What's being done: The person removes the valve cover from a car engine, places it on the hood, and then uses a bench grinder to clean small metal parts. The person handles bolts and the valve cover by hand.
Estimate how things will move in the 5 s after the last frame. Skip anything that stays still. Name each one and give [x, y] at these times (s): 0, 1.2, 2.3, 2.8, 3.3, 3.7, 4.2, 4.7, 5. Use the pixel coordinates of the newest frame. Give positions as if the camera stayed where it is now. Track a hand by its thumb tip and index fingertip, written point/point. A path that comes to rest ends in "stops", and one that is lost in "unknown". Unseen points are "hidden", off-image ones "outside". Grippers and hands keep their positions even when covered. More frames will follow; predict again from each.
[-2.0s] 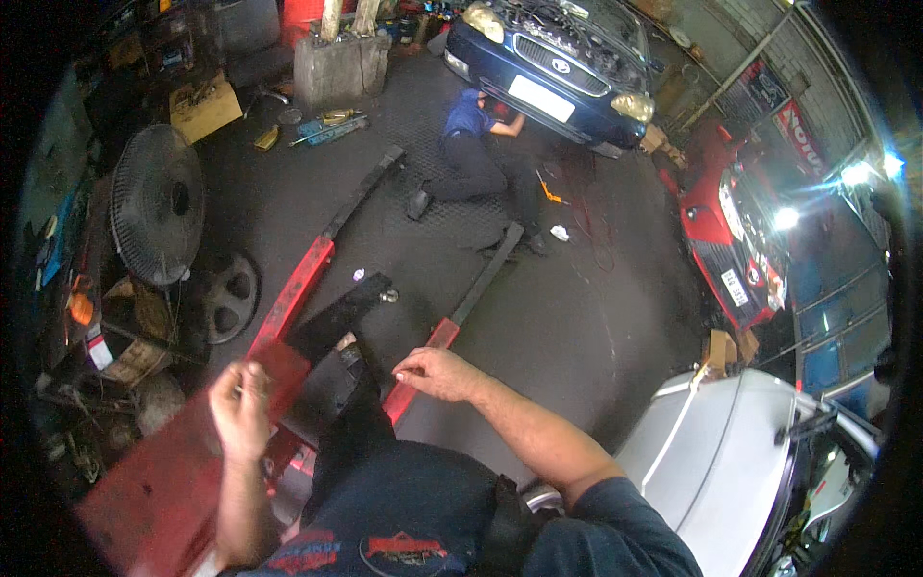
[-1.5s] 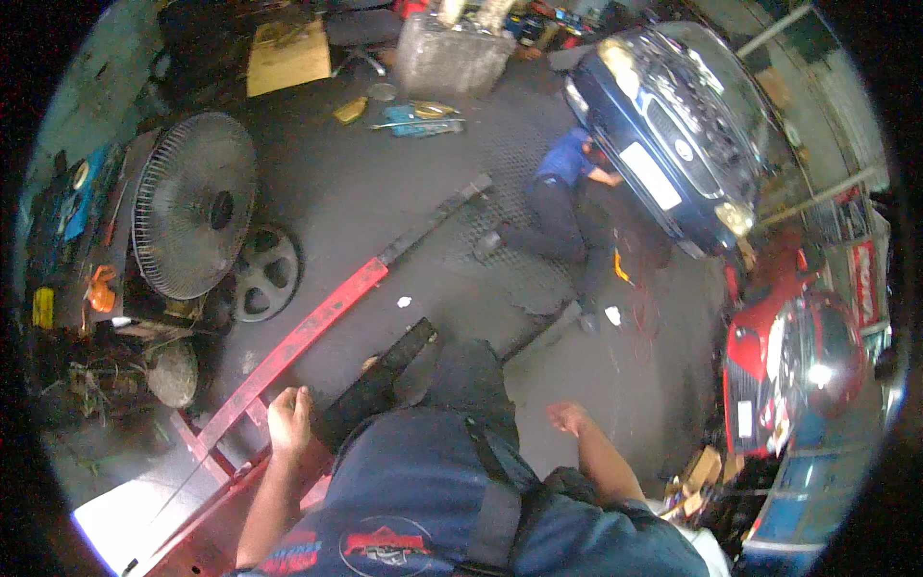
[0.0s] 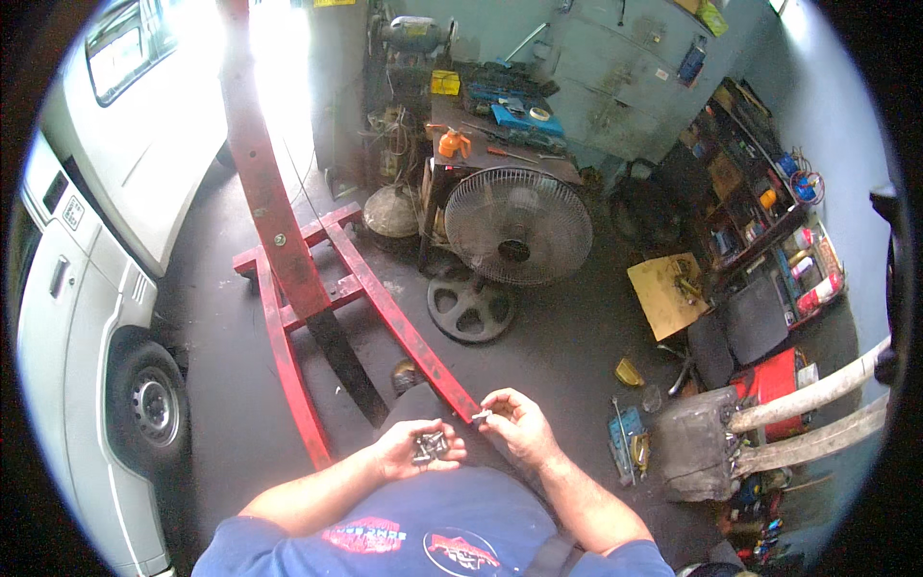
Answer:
handful of metal bolts: [430, 446] [385, 141] [355, 84] hidden hidden hidden hidden hidden hidden
small steel bolt: [480, 415] hidden hidden hidden [373, 69] stops
pedestal fan with wire guard: [518, 226] [518, 226] [506, 167] [478, 82] [478, 82] [478, 82] hidden hidden hidden
left hand: [438, 418]/[449, 433] [385, 123]/[387, 137] [356, 68]/[356, 78] [397, 99]/[400, 109] [369, 65]/[372, 70] stops
right hand: [485, 415]/[482, 403] [547, 301]/[545, 309] [501, 168]/[519, 163] [478, 120]/[476, 115] [375, 69]/[375, 71] stops

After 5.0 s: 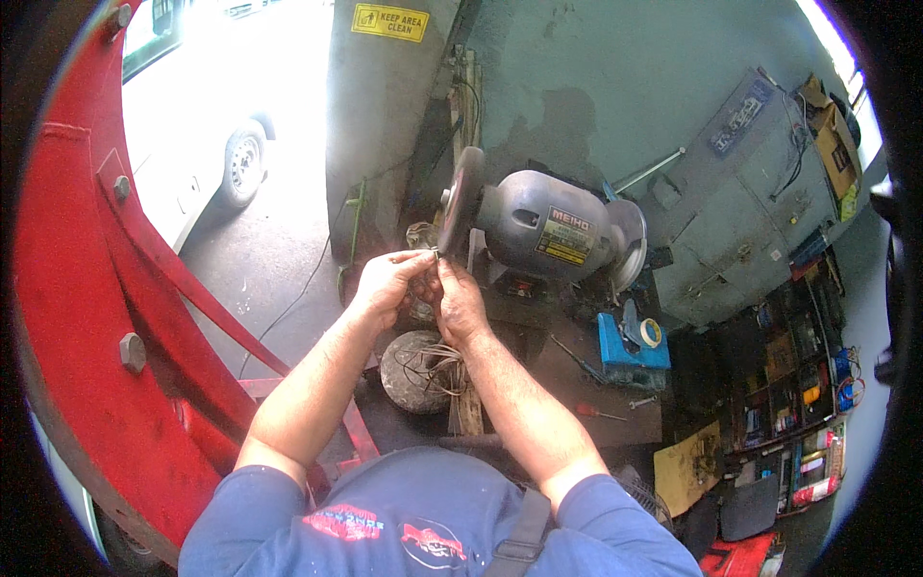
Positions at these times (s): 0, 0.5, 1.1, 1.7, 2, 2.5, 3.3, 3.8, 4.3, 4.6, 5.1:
small steel bolt: [436, 254] [437, 258] [437, 257] [436, 258] [437, 257] [441, 258] [446, 263] [451, 261] [454, 262] [458, 275] [479, 339]
left hand: [428, 256]/[431, 257] [428, 259]/[433, 260] [431, 259]/[434, 261] [429, 262]/[436, 263] [429, 257]/[436, 259] [434, 258]/[437, 262] [439, 262]/[440, 263] [446, 261]/[446, 264] [446, 265]/[447, 266] [456, 282]/[456, 275] [475, 350]/[475, 334]
right hand: [442, 261]/[427, 263] [436, 264]/[421, 264] [443, 263]/[438, 274] [443, 263]/[435, 274] [444, 262]/[439, 276] [446, 259]/[437, 274] [446, 272]/[438, 271] [456, 269]/[456, 264] [457, 272]/[457, 273] [460, 287]/[459, 279] [475, 351]/[480, 329]

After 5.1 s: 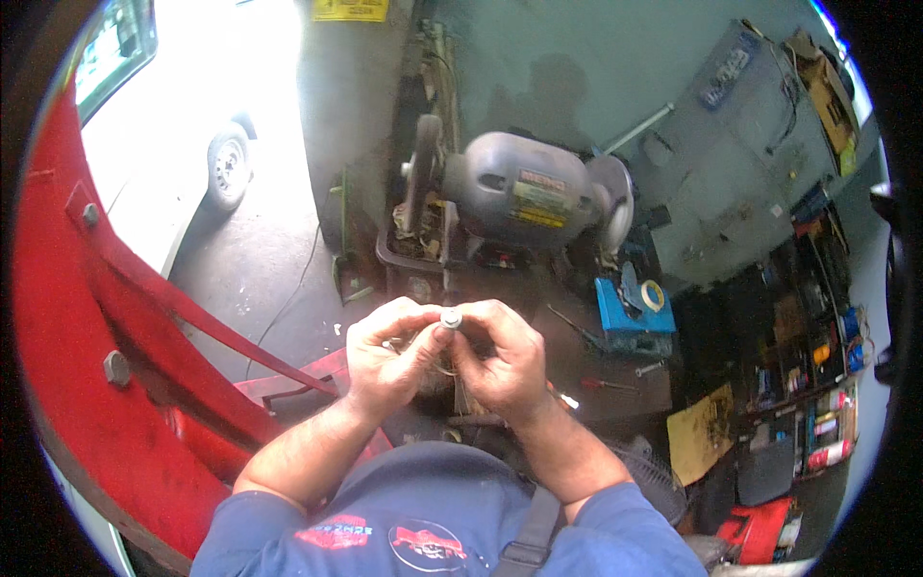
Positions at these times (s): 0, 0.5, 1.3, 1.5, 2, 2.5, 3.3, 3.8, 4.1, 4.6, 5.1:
handful of metal bolts: hidden hidden hidden hidden [435, 419] [449, 419] [416, 384] hidden hidden hidden hidden
small steel bolt: hidden hidden hidden hidden hidden hidden [452, 331] [407, 236] [413, 233] [416, 234] [408, 261]
orange oil can: hidden [538, 388] [535, 359] [541, 360] [557, 350] stops
left hand: [447, 331]/[446, 314] [461, 392]/[457, 408] [451, 400]/[448, 416] [454, 403]/[450, 418] [442, 391]/[452, 405] [454, 398]/[479, 402] [421, 343]/[430, 359] [390, 239]/[397, 248] [395, 233]/[401, 241] [400, 236]/[405, 238] [377, 255]/[382, 258]
right hand: [447, 332]/[448, 309] [553, 411]/[565, 402] [568, 346]/[568, 341] [572, 351]/[570, 339] [586, 374]/[595, 360] [549, 389]/[547, 386] [461, 337]/[458, 330] [404, 242]/[393, 258] [407, 237]/[395, 247] [411, 240]/[399, 246] [421, 257]/[415, 267]

